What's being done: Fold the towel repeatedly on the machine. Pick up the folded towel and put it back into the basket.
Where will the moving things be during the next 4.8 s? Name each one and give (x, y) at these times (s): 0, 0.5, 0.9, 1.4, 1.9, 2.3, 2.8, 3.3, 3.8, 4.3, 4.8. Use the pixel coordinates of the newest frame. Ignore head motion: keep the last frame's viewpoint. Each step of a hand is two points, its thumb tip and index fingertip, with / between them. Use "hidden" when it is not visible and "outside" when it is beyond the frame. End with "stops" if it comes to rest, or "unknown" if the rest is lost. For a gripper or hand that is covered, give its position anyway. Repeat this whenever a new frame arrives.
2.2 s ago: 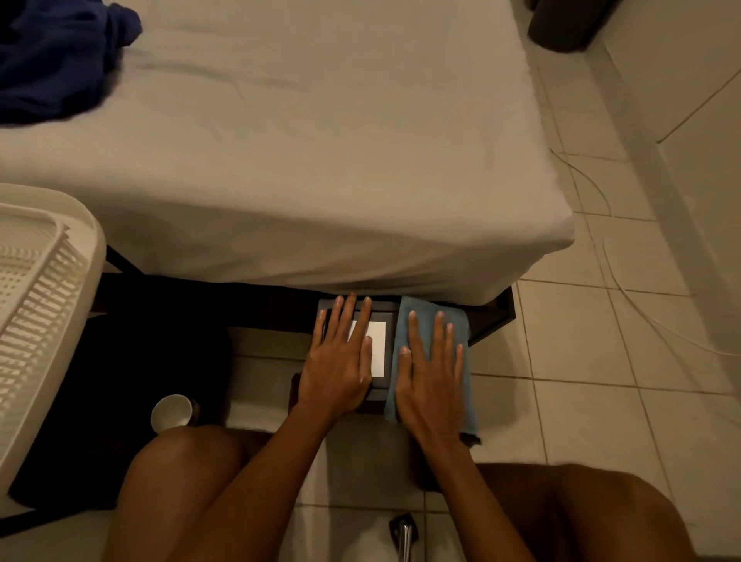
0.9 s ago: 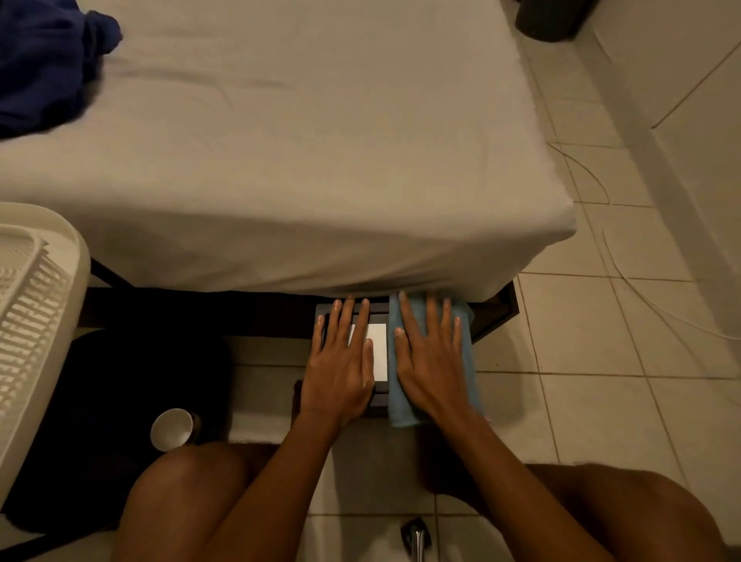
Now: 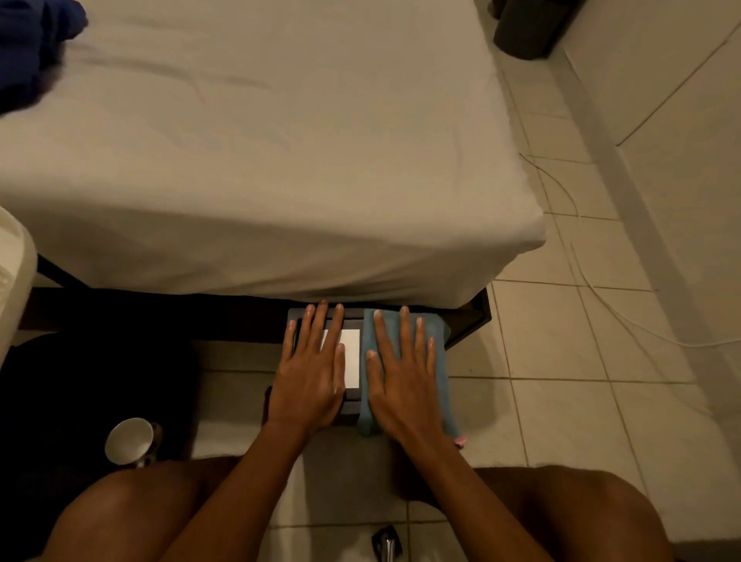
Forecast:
left hand: (339, 347)/(334, 307) (340, 347)/(335, 307) (340, 348)/(335, 308) (340, 349)/(335, 307) (342, 348)/(334, 305) (342, 348)/(333, 305) (343, 347)/(335, 306) (342, 347)/(335, 306) (347, 331)/(341, 301) (382, 323)/(370, 314) (378, 325)/(369, 323)
right hand: (374, 352)/(387, 312) (373, 338)/(384, 298) (379, 333)/(391, 295) (381, 344)/(398, 306) (376, 363)/(397, 323) (384, 361)/(405, 321) (369, 364)/(389, 324) (367, 354)/(383, 316) (446, 332)/(439, 304) (444, 332)/(434, 317) (463, 340)/(458, 338)

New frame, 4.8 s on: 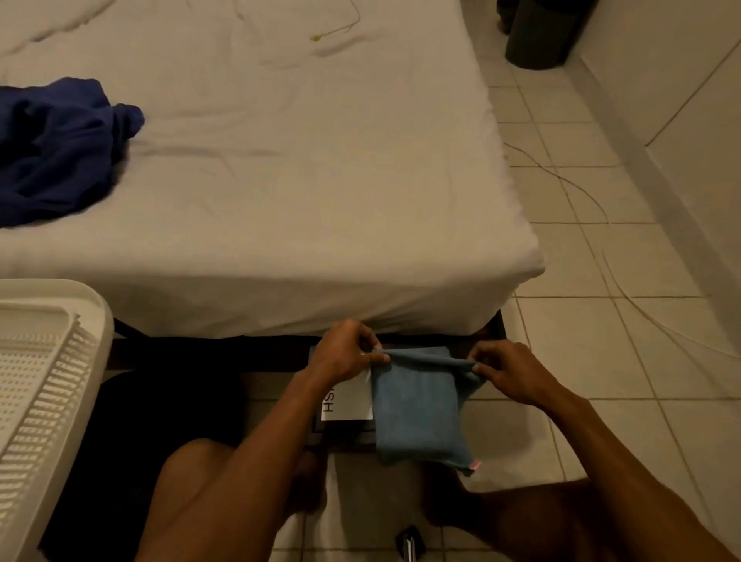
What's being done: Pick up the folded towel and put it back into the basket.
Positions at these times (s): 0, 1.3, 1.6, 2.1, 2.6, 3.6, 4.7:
folded blue towel: (419, 404) (420, 403) (440, 404) (532, 273) hidden hidden hidden
left hand: (388, 359)/(381, 358) (388, 354)/(378, 351) (393, 351)/(388, 354) (407, 204)/(395, 197) unknown
right hand: (473, 369)/(468, 367) (465, 364)/(457, 357) (492, 356)/(488, 356) (652, 208)/(631, 190) unknown

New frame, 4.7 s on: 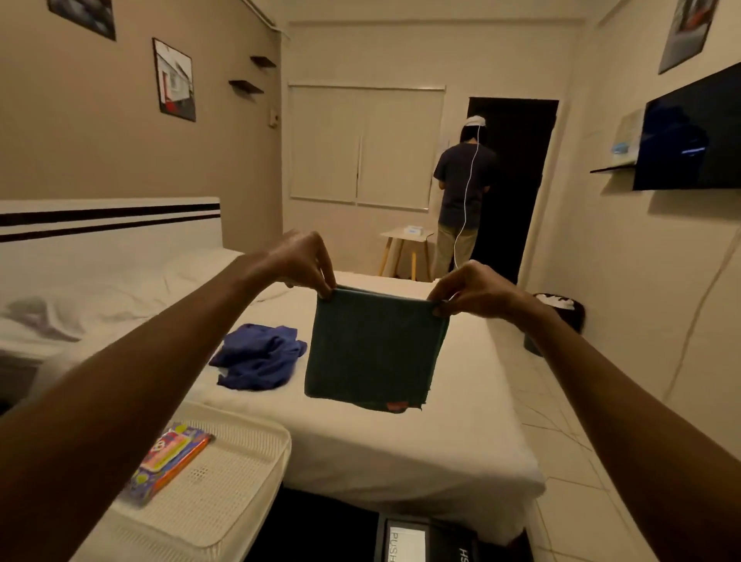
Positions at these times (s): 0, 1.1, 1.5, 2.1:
folded blue towel: (375, 349) (178, 450) (180, 477) (220, 487)
left hand: (329, 291)/(332, 284) (128, 402)/(132, 395) (139, 425)/(142, 423) (215, 424)/(211, 418)
right hand: (437, 309)/(429, 303) (226, 426)/(224, 417) (230, 448)/(227, 444) (263, 442)/(267, 439)

